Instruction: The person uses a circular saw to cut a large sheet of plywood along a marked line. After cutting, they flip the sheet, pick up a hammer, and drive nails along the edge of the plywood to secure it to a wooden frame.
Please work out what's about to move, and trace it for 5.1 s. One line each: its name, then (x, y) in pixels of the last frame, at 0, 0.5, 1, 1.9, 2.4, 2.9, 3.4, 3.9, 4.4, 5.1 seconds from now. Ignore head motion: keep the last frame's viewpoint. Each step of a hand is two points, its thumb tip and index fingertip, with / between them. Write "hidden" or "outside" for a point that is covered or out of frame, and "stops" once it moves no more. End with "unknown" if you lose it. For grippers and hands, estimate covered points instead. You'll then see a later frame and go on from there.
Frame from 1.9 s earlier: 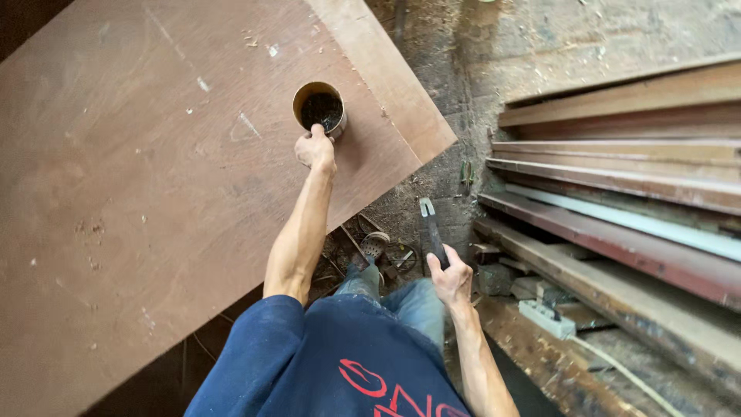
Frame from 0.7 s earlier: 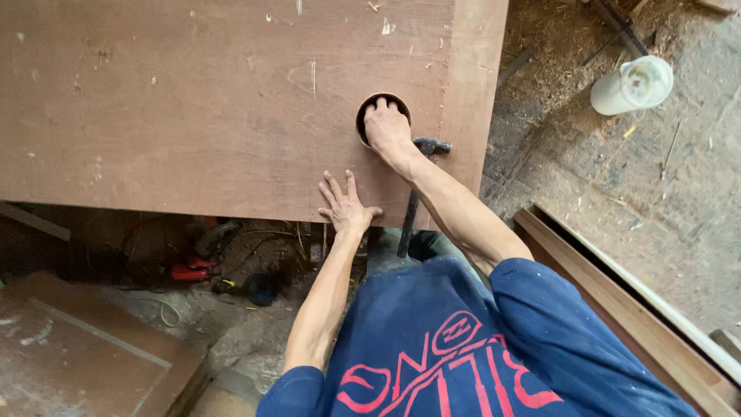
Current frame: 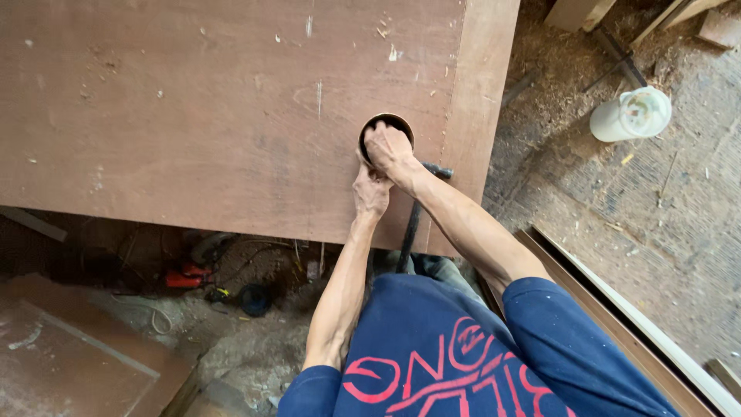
red and white can of nails: (386, 139) (386, 139) (386, 139) (383, 145) (348, 125) stops
claw hammer with black handle: (416, 212) (416, 212) (416, 212) (416, 212) (416, 212) (416, 212) (448, 210) (497, 283) (485, 237) (496, 244)
handful of small nails: hidden hidden hidden (439, 109) (416, 117) stops
left hand: (394, 173)/(376, 156) (445, 207)/(401, 173) (448, 211)/(401, 172) (390, 161)/(356, 152) (355, 155)/(330, 156) (415, 189)/(416, 173) (416, 195)/(414, 189) (474, 206)/(476, 199) (473, 202)/(473, 187) (456, 204)/(458, 191)
right hand: (367, 145)/(372, 136) (376, 150)/(377, 143) (378, 146)/(380, 144) (425, 117)/(421, 118) (428, 116)/(428, 117) (422, 185)/(423, 186) (446, 217)/(453, 209) (491, 283)/(500, 271) (481, 239)/(492, 227) (490, 247)/(496, 239)

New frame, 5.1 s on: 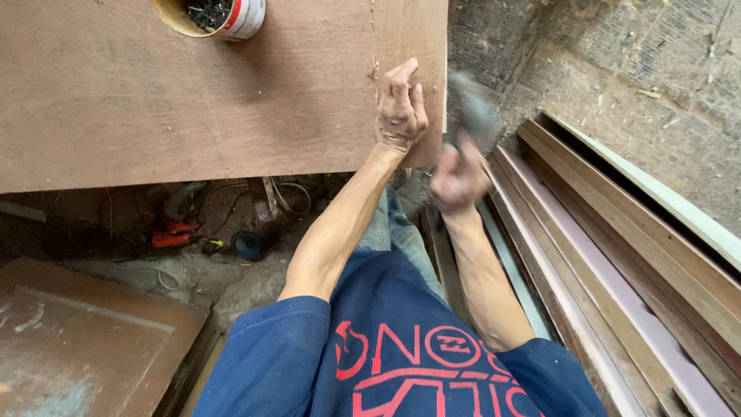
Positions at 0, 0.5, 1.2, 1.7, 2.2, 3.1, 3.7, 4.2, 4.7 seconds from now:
claw hammer with black handle: (461, 145) (459, 143) (452, 149) (473, 155) (469, 121) (477, 59) (464, 50) (448, 70) (470, 56)
left hand: (411, 96)/(408, 76) (413, 81)/(410, 60) outside (425, 24)/(430, 20) (435, 15)/(441, 9) (429, 12)/outside (413, 7)/outside (408, 10)/outside outside
right hand: (454, 151)/(461, 137) (448, 150)/(459, 138) (446, 147)/(463, 126) (465, 152)/(488, 132) (455, 122)/(482, 95) (468, 78)/(483, 56) (456, 82)/(462, 65) (445, 83)/(459, 56) (462, 61)/(482, 34)

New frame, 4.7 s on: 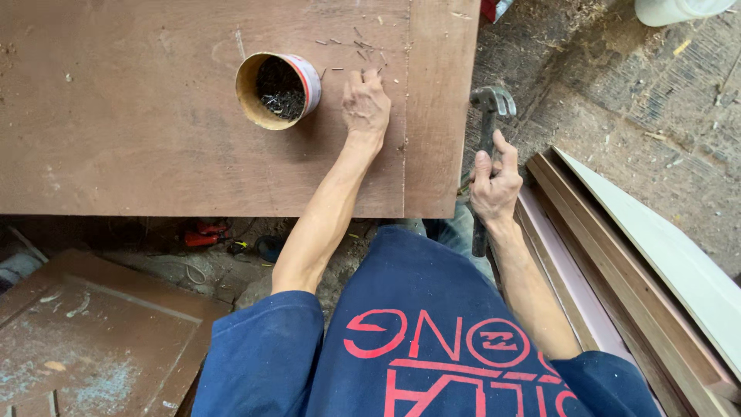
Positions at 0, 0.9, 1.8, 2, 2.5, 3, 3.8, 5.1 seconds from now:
claw hammer with black handle: (485, 153) (512, 154) (490, 98) (492, 95) (489, 96) (483, 88) (484, 103) (517, 98)
left hand: (378, 80)/(374, 76) (460, 55)/(461, 48) (468, 53)/(460, 36) (469, 52)/(459, 36) (443, 47)/(443, 31) (447, 46)/(447, 30) (445, 58)/(445, 43) (380, 55)/(376, 63)
right hand: (479, 153)/(496, 133) (505, 155)/(523, 132) (488, 106)/(499, 81) (490, 102)/(501, 79) (490, 110)/(497, 88) (484, 104)/(495, 83) (484, 115)/(493, 91) (513, 98)/(523, 75)

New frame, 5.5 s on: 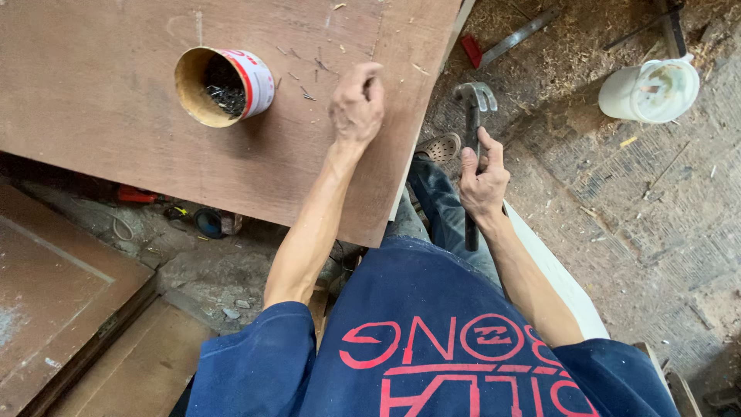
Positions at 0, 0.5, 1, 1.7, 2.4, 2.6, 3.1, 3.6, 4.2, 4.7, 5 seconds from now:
claw hammer with black handle: (472, 151) (477, 132) (459, 93) (472, 116) (479, 108) (478, 96) (448, 97) (452, 91) (458, 133) (474, 144) (455, 133)
left hand: (371, 79)/(377, 73) (438, 45)/(440, 37) (436, 45)/(425, 17) (429, 110)/(389, 58) (436, 95)/(392, 33) (437, 82)/(393, 22) (433, 82)/(390, 31) (437, 83)/(391, 25) (326, 64)/(320, 58) (319, 71)/(309, 54) (322, 68)/(316, 63)
right hand: (467, 150)/(483, 131) (470, 135)/(487, 114) (453, 104)/(466, 81) (491, 107)/(494, 100) (480, 106)/(490, 90) (471, 109)/(488, 87) (446, 109)/(459, 83) (448, 105)/(457, 79) (452, 135)/(467, 116) (469, 145)/(485, 125) (446, 133)/(461, 111)

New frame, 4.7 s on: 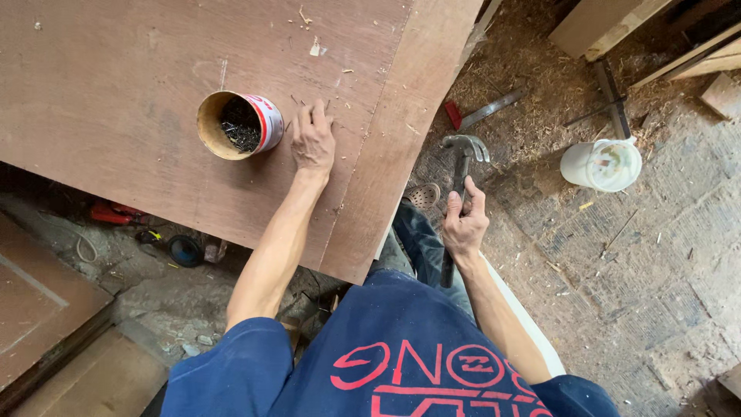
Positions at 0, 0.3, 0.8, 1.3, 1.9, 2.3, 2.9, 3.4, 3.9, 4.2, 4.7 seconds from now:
claw hammer with black handle: (457, 195) (441, 184) (445, 183) (468, 164) (478, 108) (469, 104) (480, 91) (492, 87) (471, 95) (469, 129) (479, 89)
left hand: (326, 119)/(320, 105) (329, 117)/(325, 112) (412, 92)/(408, 89) (454, 58)/(448, 58) (458, 56)/(456, 48) (457, 58)/(450, 34) (437, 52)/(436, 29) (431, 48)/(435, 30) (439, 46)/(433, 30) (385, 79)/(379, 68) (332, 109)/(329, 105)
right hand: (453, 195)/(467, 179) (434, 183)/(448, 166) (439, 184)/(455, 167) (461, 164)/(477, 149) (470, 114)/(490, 95) (461, 113)/(478, 94) (471, 107)/(489, 88) (477, 109)/(494, 88) (464, 99)/(476, 83) (466, 135)/(475, 112) (475, 98)/(485, 70)

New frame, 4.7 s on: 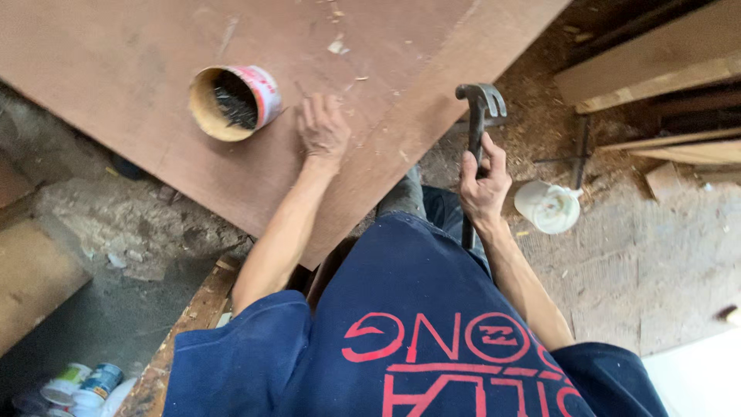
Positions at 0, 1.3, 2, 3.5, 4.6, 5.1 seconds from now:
claw hammer with black handle: (474, 151) (528, 96) (565, 103) (485, 135) (565, 115) (570, 62)
left hand: (334, 107)/(332, 102) (511, 49)/(509, 19) (491, 45)/(495, 26) (311, 37)/(312, 38) (540, 14)/(538, 9) (550, 6)/outside
right hand: (467, 157)/(485, 136) (518, 112)/(540, 89) (542, 123)/(564, 113) (478, 142)/(493, 118) (556, 120)/(578, 107) (560, 74)/(588, 51)

